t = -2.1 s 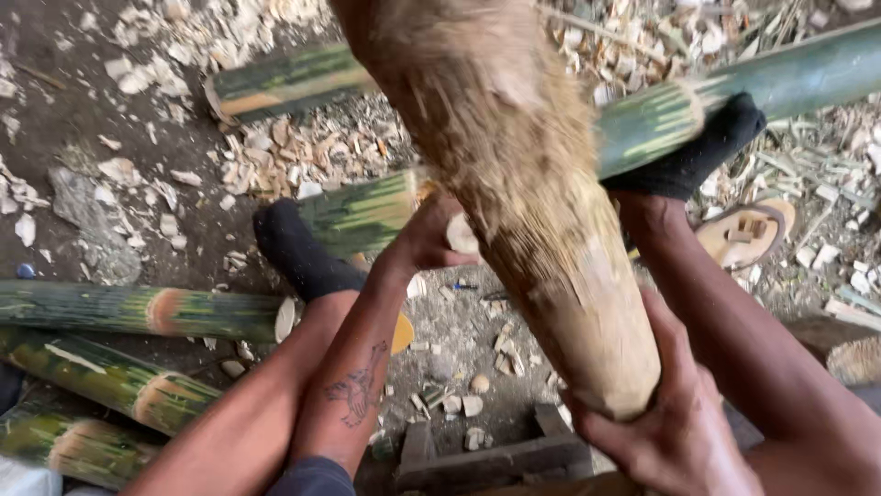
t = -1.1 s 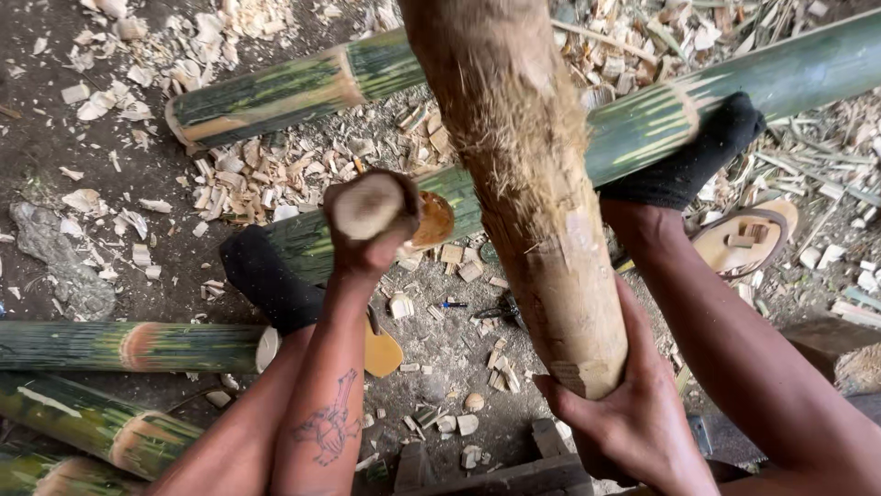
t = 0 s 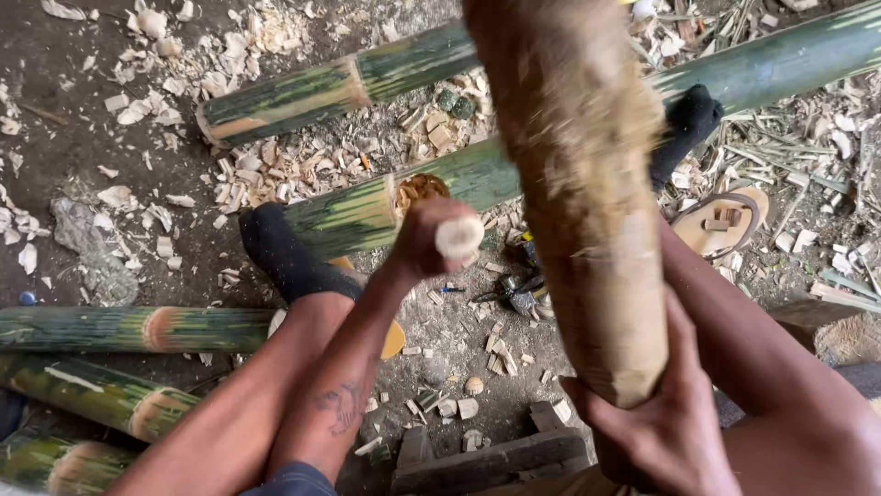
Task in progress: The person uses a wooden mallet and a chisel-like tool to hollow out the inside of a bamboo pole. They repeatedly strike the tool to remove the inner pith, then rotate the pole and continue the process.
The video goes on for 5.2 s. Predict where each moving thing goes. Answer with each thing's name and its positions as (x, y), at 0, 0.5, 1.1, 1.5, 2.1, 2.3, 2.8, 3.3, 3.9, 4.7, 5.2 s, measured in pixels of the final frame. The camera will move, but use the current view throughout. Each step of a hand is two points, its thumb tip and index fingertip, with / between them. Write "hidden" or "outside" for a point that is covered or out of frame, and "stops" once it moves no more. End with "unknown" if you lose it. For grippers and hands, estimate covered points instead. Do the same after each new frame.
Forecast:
wooden log mallet: (585, 186) (497, 212) (548, 223) (540, 238) (535, 200) (523, 187) (525, 203) (534, 195) (545, 187) (524, 213) outside
wooden-handled chisel: (445, 227) (438, 237) (385, 194) (387, 182) (445, 243) (457, 306) (461, 317) stops
short green bamboo tube: (344, 83) (344, 83) (344, 83) (344, 83) (344, 83) (344, 83) (344, 83) (357, 64) (334, 87) (375, 37) (410, 51)
left hand: (482, 244)/(477, 235) (484, 251)/(480, 244) (396, 172)/(387, 164) (392, 144)/(379, 142) (453, 216)/(431, 194) (467, 273)/(433, 246) (390, 97)/(382, 68) (377, 104)/(342, 34) (472, 151)/(391, 57) (452, 118)/(351, 21) (467, 136)/(380, 44)
right hand: (565, 384)/(639, 280) (516, 352)/(565, 269) (527, 332)/(586, 264) (519, 333)/(574, 264) (508, 285)/(558, 238) (501, 289)/(543, 257) (503, 302)/(547, 276) (512, 290)/(553, 262) (508, 258)/(553, 231) (503, 281)/(538, 239) (691, 417)/(861, 256)

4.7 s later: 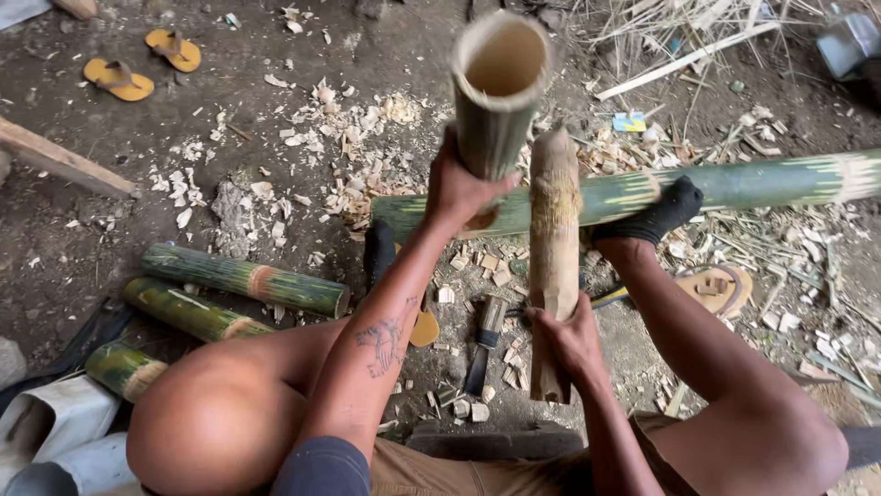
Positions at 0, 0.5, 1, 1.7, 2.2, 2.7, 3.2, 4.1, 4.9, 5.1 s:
wooden log mallet: (555, 255) (710, 177) (676, 152) outside outside (781, 144) (812, 210) (713, 433) hidden hidden
long green bamboo pole: (640, 194) (640, 194) (640, 194) (640, 194) (640, 194) (640, 194) (640, 194) (676, 248) (372, 243) (341, 243)
short green bamboo tube: (491, 124) (505, 135) (501, 143) (517, 153) (525, 143) (534, 143) (521, 185) (521, 185) (33, 213) (10, 219)
left hand: (519, 179)/(474, 123) (525, 194)/(485, 136) (523, 198)/(485, 145) (556, 154)/(510, 85) (561, 155)/(521, 94) (565, 160)/(531, 100) (608, 211)/(602, 194) (538, 267)/(564, 223) (207, 291)/(209, 245) (249, 292)/(237, 248)
right hand: (532, 309)/(562, 292) (641, 311)/(722, 227) (631, 278)/(718, 98) (646, 276)/(718, 125) (654, 257)/(720, 88) (654, 239)/(763, 71) (785, 307)/(875, 217) (614, 280)/(599, 233) (378, 273)/(352, 230) (344, 277)/(309, 229)

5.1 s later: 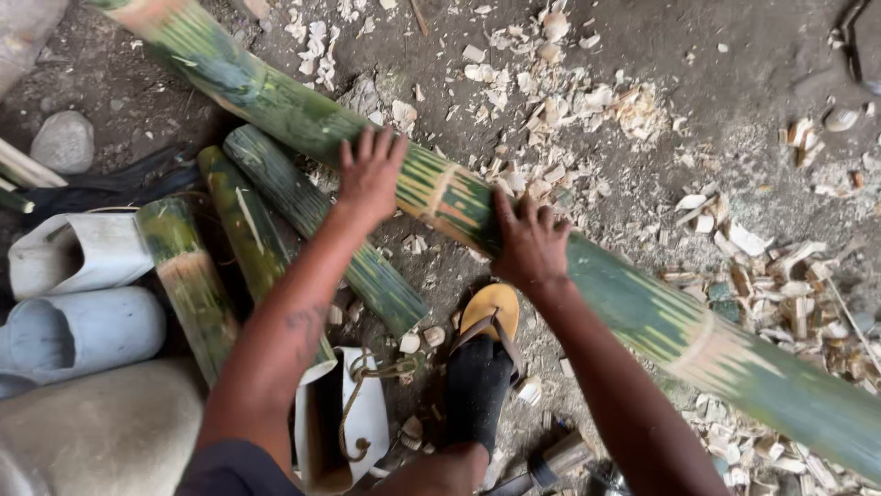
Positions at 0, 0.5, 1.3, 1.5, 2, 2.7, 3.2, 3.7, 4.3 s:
long green bamboo pole: (530, 241) (517, 249) (546, 282) stops
short green bamboo tube: (330, 231) (330, 231) (330, 231) (330, 231) (330, 231) (341, 270) (346, 271) (370, 285) (439, 291)
short yellowish-green bamboo tube: (189, 280) (189, 280) (189, 280) (189, 280) (235, 341) (228, 336) stops
left hand: (385, 200)/(401, 140) (448, 234)/(442, 180) (351, 262)/(341, 247) (276, 286)/(266, 271) (263, 340)/(206, 344) (335, 288)/(320, 274) (356, 287)/(372, 288) (331, 281)/(368, 270) (453, 312)/(436, 288)
right hand: (500, 272)/(501, 188) (470, 266)/(488, 184) (392, 305)/(389, 285) (353, 344)/(348, 326) (299, 408)/(289, 386) (370, 340)/(380, 289) (377, 368)/(402, 316) (533, 352)/(533, 345) (595, 389)/(592, 376)

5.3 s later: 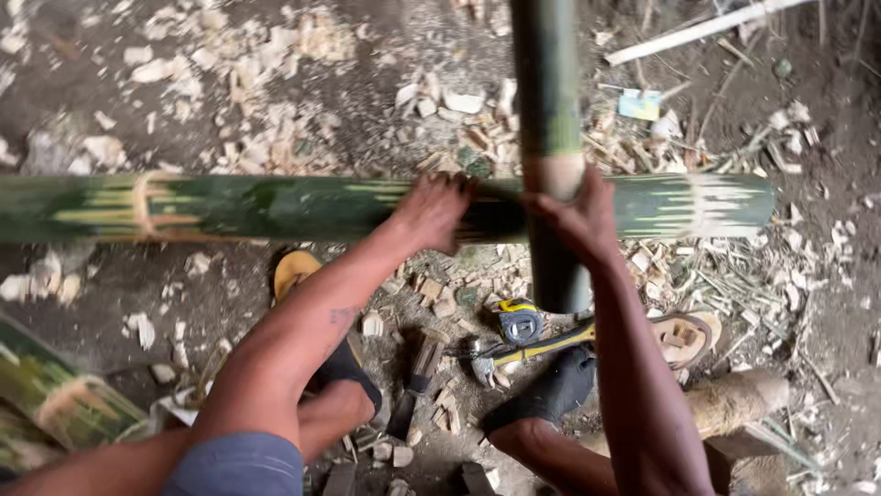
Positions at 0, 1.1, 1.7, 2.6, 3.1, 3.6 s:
long green bamboo pole: (330, 208) (291, 207) (212, 233) (295, 247) stops
short green bamboo tube: (553, 158) (542, 187) (523, 208) (687, 267) (623, 369) (676, 199)
left hand: (455, 250)/(469, 184) (398, 247)/(418, 179) (430, 275)/(458, 216) (628, 307)/(637, 227) (613, 344)/(624, 313) (615, 292)/(590, 203)
right hand: (533, 197)/(558, 167) (514, 238)/(571, 213) (504, 253)/(554, 228) (556, 266)/(575, 223) (578, 289)/(660, 258) (584, 288)/(606, 250)

